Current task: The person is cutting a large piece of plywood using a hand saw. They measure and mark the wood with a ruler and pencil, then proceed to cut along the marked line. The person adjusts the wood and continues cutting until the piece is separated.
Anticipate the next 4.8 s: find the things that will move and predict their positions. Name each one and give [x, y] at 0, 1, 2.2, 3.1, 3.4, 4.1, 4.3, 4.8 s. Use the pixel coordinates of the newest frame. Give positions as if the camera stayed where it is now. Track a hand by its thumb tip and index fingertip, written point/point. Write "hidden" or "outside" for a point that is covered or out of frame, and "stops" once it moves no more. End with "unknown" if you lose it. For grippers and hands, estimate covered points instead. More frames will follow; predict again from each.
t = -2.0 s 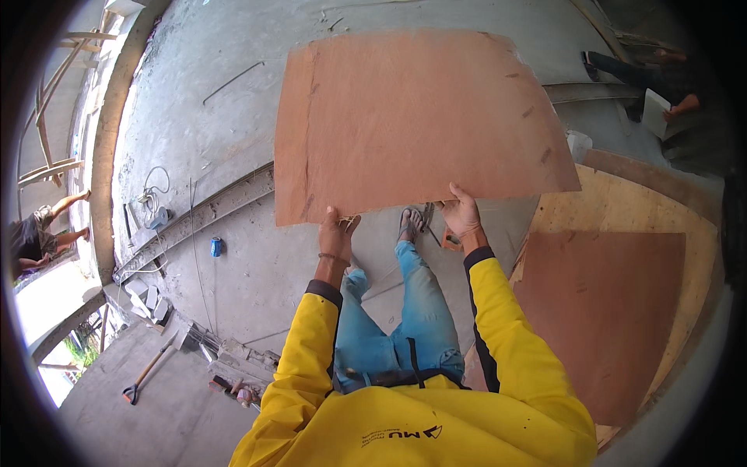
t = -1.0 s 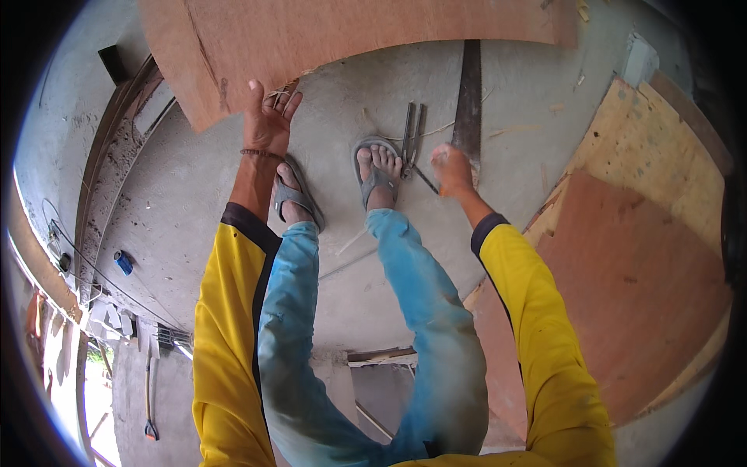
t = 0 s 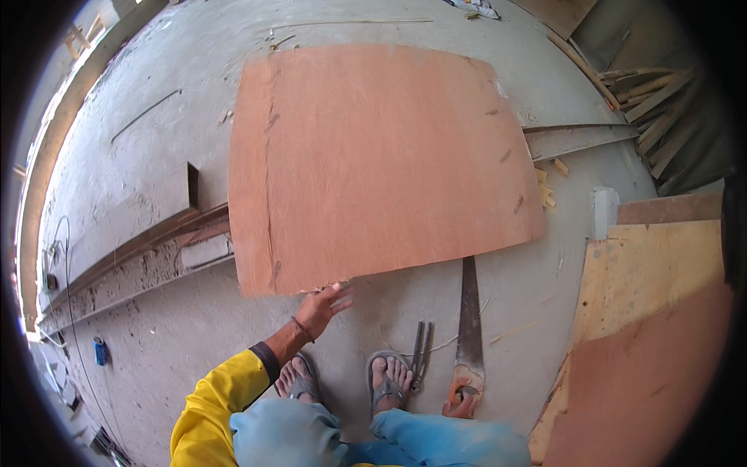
reddish plywood sheet with a cracked seam: [379, 163] [369, 167] [382, 180] stops
hand saw with orange handle: [469, 341] [493, 370] [331, 261] [332, 249] [331, 251] [329, 248] stops
dark pencil: hidden hidden [367, 318] [362, 310] [362, 309] [398, 313] [425, 276] [372, 173]
left hand: [340, 285]/[348, 279] [356, 276]/[357, 279] [323, 192]/[322, 153] [325, 200]/[326, 148] stops
right hand: [452, 397]/[469, 390] [490, 408]/[492, 403] [358, 309]/[345, 312] [357, 307]/[344, 313] [357, 307]/[344, 312] [391, 302]/[382, 306] [449, 260]/[416, 259] [375, 166]/[367, 163]

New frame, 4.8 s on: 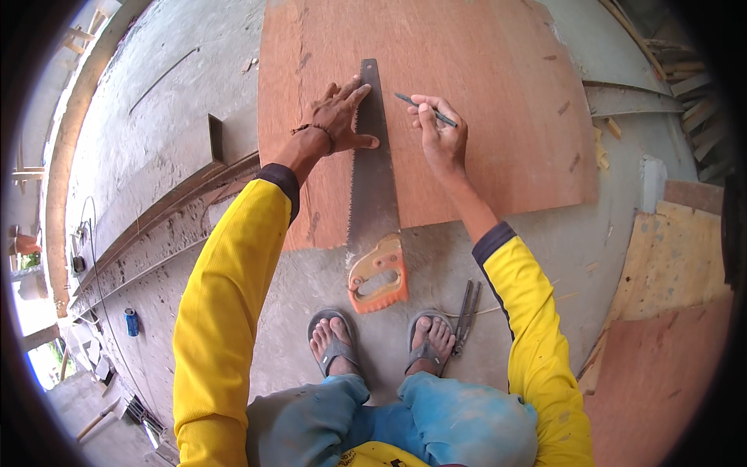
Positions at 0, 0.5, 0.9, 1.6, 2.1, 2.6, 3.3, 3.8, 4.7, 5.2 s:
hand saw with orange handle: [375, 193] [372, 198] [383, 188] [379, 173] stops
dark pencil: [426, 110] [441, 250] [418, 240] hidden hidden hidden [718, 192] [725, 215] hidden [707, 255]
left hand: [369, 144]/[366, 86] [362, 141]/[364, 83] [337, 111]/[327, 66] [505, 440]/[431, 412] unknown
right hand: [426, 103]/[416, 100] [394, 266]/[410, 262] [389, 274]/[406, 266] outside [720, 287]/[712, 289] unknown

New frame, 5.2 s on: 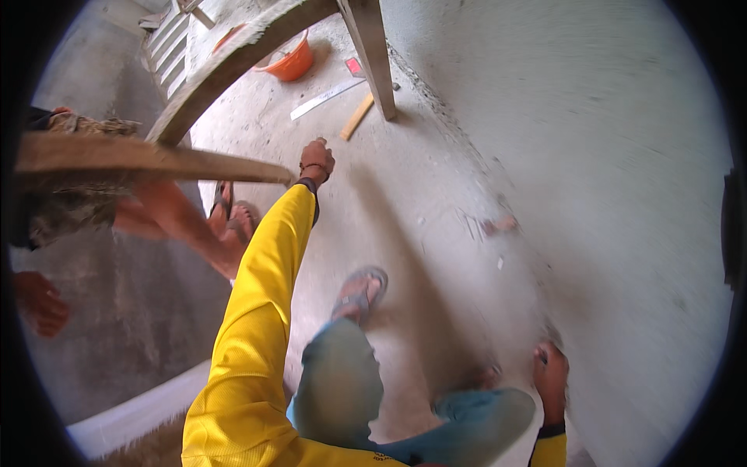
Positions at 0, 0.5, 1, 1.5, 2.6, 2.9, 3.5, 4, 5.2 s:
dark pencil: [543, 356] [509, 425] outside outside hidden hidden hidden hidden hidden
left hand: [329, 149]/[324, 142] [313, 93]/[307, 92] [445, 244]/[437, 229] outside/[489, 466] unknown
right hand: [539, 353]/[539, 351] [507, 423]/[508, 426] [480, 465]/[482, 466] outside unknown

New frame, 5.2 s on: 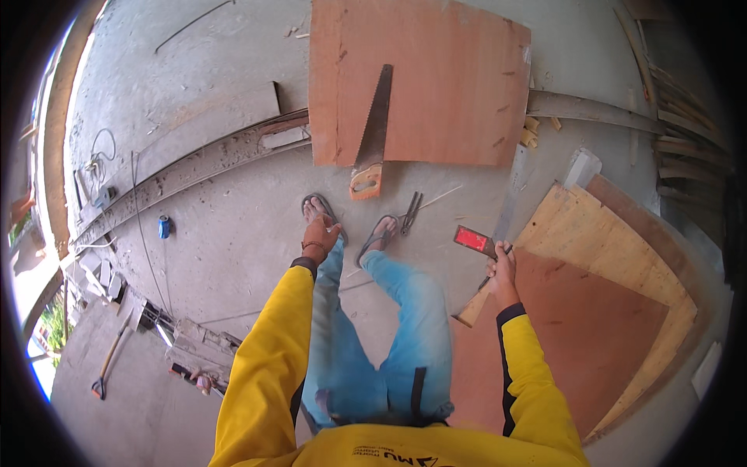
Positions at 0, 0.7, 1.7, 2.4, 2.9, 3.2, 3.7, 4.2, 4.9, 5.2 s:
hand saw with orange handle: [373, 138] [426, 178] [429, 203] stops
dark pencil: [495, 267] [484, 212] [376, 174] [382, 179] [397, 183] [394, 182] [388, 182] [387, 180] [390, 179] [399, 183]
metal try square with red handle: [505, 216] [509, 188] [371, 132] [375, 135] [389, 140] [376, 134] [372, 132] stops
left hand: [340, 225]/[329, 221] [402, 213]/[391, 209] [339, 180]/[353, 158] [328, 158]/[347, 144] [384, 119]/[378, 124] [375, 117]/[374, 122] [369, 116]/[360, 119] [369, 122]/[371, 101] [367, 119]/[372, 94] [368, 120]/[373, 94]
right hand: [500, 240]/[499, 242] [496, 199]/[497, 197] [376, 155]/[375, 160] [382, 163]/[380, 168] [400, 171]/[403, 171] [383, 174]/[396, 171] [386, 163]/[388, 172] [385, 161]/[387, 168] [385, 162]/[388, 169] [396, 172]/[389, 179]

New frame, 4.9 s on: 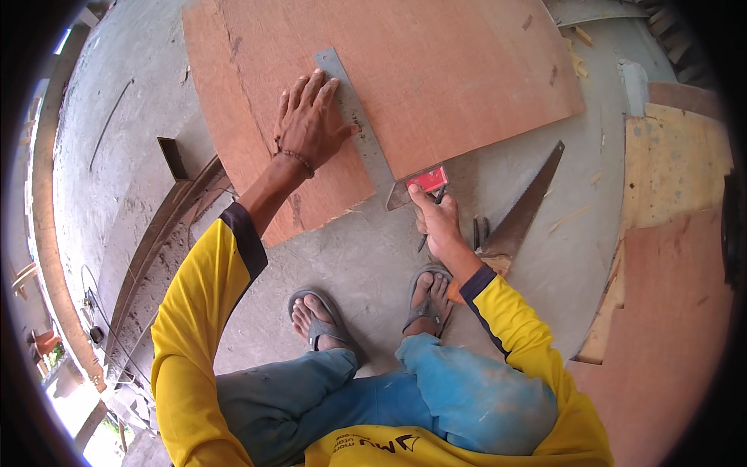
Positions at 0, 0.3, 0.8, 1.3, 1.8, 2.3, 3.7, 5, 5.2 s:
dark pencil: [433, 212] [453, 212] [399, 74] [370, 54] [370, 51] [385, 87] [443, 210] [568, 132] [561, 114]
metal try square with red handle: [366, 140] [366, 136] [368, 137] [364, 139] [365, 136] [368, 139] [367, 139] [491, 129] [488, 122]
left hand: [348, 126]/[334, 79] [350, 128]/[335, 79] [351, 128]/[336, 80] [351, 129]/[334, 80] [352, 128]/[335, 79] [353, 126]/[334, 78] [346, 123]/[333, 77] [351, 167]/[354, 115] [347, 213]/[366, 165]
right hand: [412, 186]/[423, 198] [440, 195]/[432, 213] [406, 59]/[389, 67] [360, 53]/[357, 49] [359, 49]/[357, 48] [373, 85]/[375, 80] [432, 184]/[435, 200] [557, 129]/[551, 137] [548, 107]/[542, 112]

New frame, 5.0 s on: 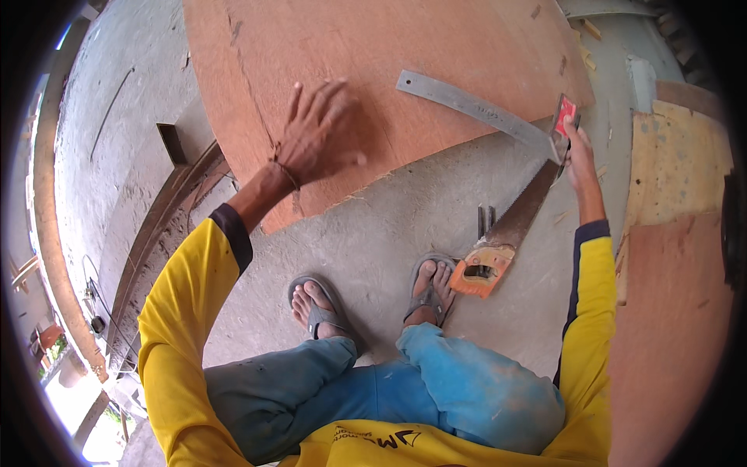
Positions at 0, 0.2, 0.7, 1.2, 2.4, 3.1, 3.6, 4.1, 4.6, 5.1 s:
dark pencil: [575, 123] [568, 104] [524, 99] [508, 83] [504, 85] [506, 86] [468, 135] [457, 146] [444, 152] [437, 152]
metal try square with red handle: [496, 117] [494, 109] [446, 122] [427, 124] [429, 124] [429, 124] [427, 124] [425, 124] stops
left hand: [352, 152]/[356, 99] [348, 199]/[368, 150] [300, 191]/[298, 148] [322, 177]/[330, 142] stops
right hand: [564, 119]/[557, 127] [555, 97]/[549, 102] [509, 89]/[509, 87] [491, 78]/[500, 81] [489, 87]/[503, 79] [480, 93]/[508, 82] [485, 110]/[456, 116] [444, 140]/[444, 130] [417, 142]/[422, 141] [412, 144]/[419, 142]

